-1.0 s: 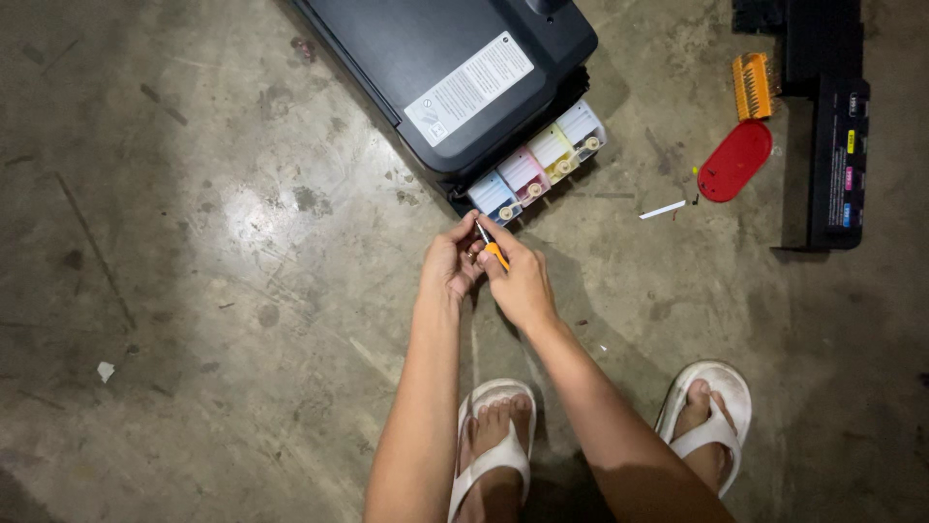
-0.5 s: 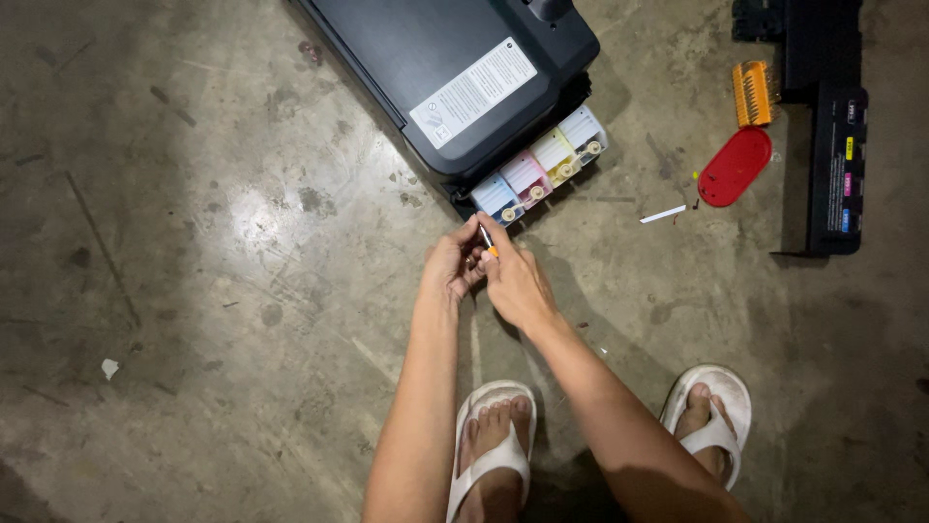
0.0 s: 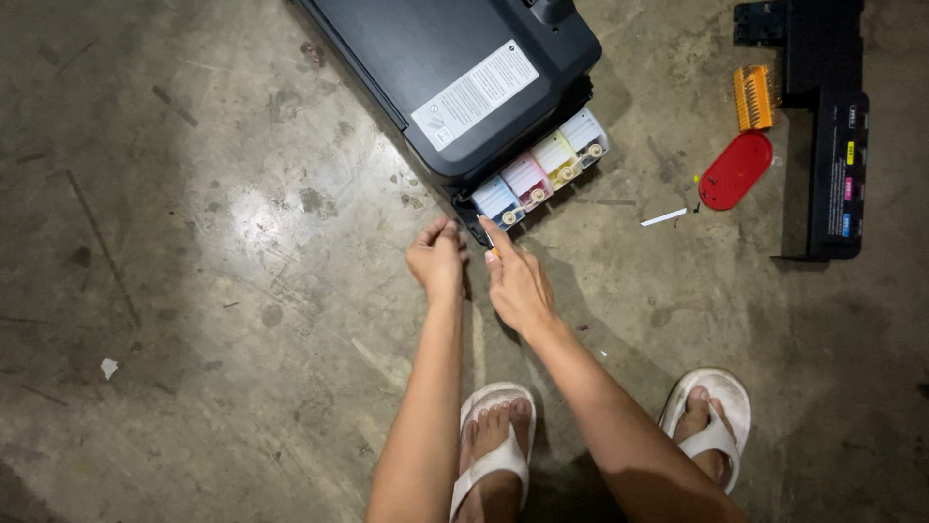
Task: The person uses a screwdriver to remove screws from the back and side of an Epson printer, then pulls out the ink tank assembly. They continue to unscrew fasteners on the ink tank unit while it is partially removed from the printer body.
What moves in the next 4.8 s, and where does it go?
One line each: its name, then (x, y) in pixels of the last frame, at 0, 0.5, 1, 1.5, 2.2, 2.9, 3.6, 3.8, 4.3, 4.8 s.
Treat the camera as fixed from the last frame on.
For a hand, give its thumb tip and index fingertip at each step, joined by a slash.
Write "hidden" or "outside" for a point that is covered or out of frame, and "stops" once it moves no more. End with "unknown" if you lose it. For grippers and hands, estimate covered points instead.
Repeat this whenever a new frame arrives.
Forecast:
orange-handled screwdriver: (492, 248) (492, 246) (481, 228) (469, 209) (481, 228) (463, 209) (468, 204) (467, 198) (468, 201) (475, 208)
black Epson printer with ink tanks: (454, 92) (457, 83) (458, 76) (459, 73) (464, 68) (464, 67) (473, 66) (478, 64) (460, 64) (463, 71)
left hand: (451, 224)/(452, 220) (449, 198)/(456, 198) (452, 195)/(451, 188) (448, 192)/(449, 187) (443, 184)/(446, 186) (444, 186)/(449, 183) (449, 188)/(448, 180) (454, 185)/(451, 176) (454, 195)/(451, 189) (455, 193)/(452, 188)
right hand: (491, 255)/(486, 214) (492, 252)/(487, 212) (477, 227)/(471, 194) (469, 212)/(467, 184) (482, 233)/(473, 200) (469, 220)/(462, 186) (470, 213)/(464, 181) stops

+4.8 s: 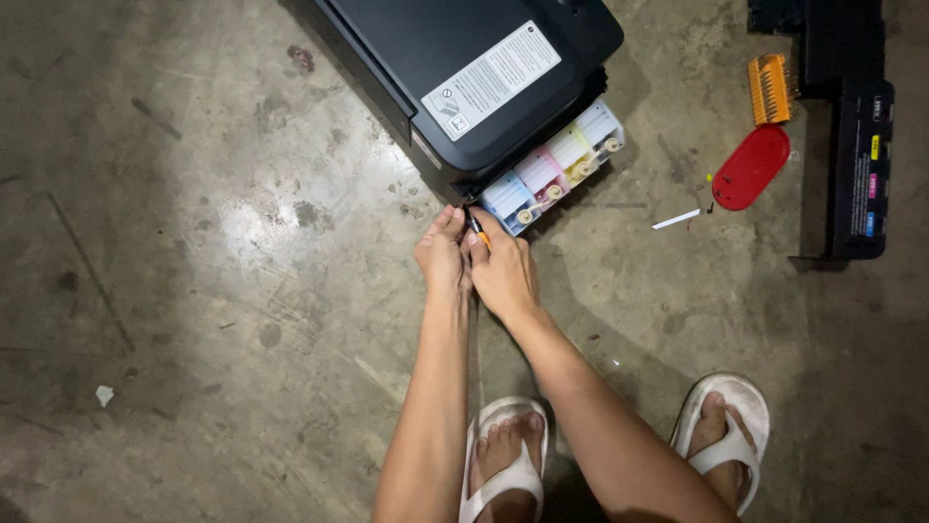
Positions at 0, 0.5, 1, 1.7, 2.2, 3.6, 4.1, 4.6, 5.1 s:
orange-handled screwdriver: (482, 235) (480, 236) (486, 238) (486, 236) (485, 236) (495, 242) (499, 247) stops
left hand: (458, 211)/(455, 205) (461, 209)/(458, 203) (463, 210)/(460, 205) (460, 208)/(457, 204) (458, 213)/(456, 206) (471, 222)/(465, 222) (471, 223)/(468, 219) (488, 227)/(482, 240) (496, 234)/(483, 232)
right hand: (473, 235)/(473, 206) (468, 238)/(479, 215) (478, 242)/(485, 222) (478, 245)/(491, 223) (488, 238)/(493, 228) (499, 256)/(502, 244) (510, 249)/(503, 247) (508, 257)/(520, 245) (510, 260)/(517, 248)

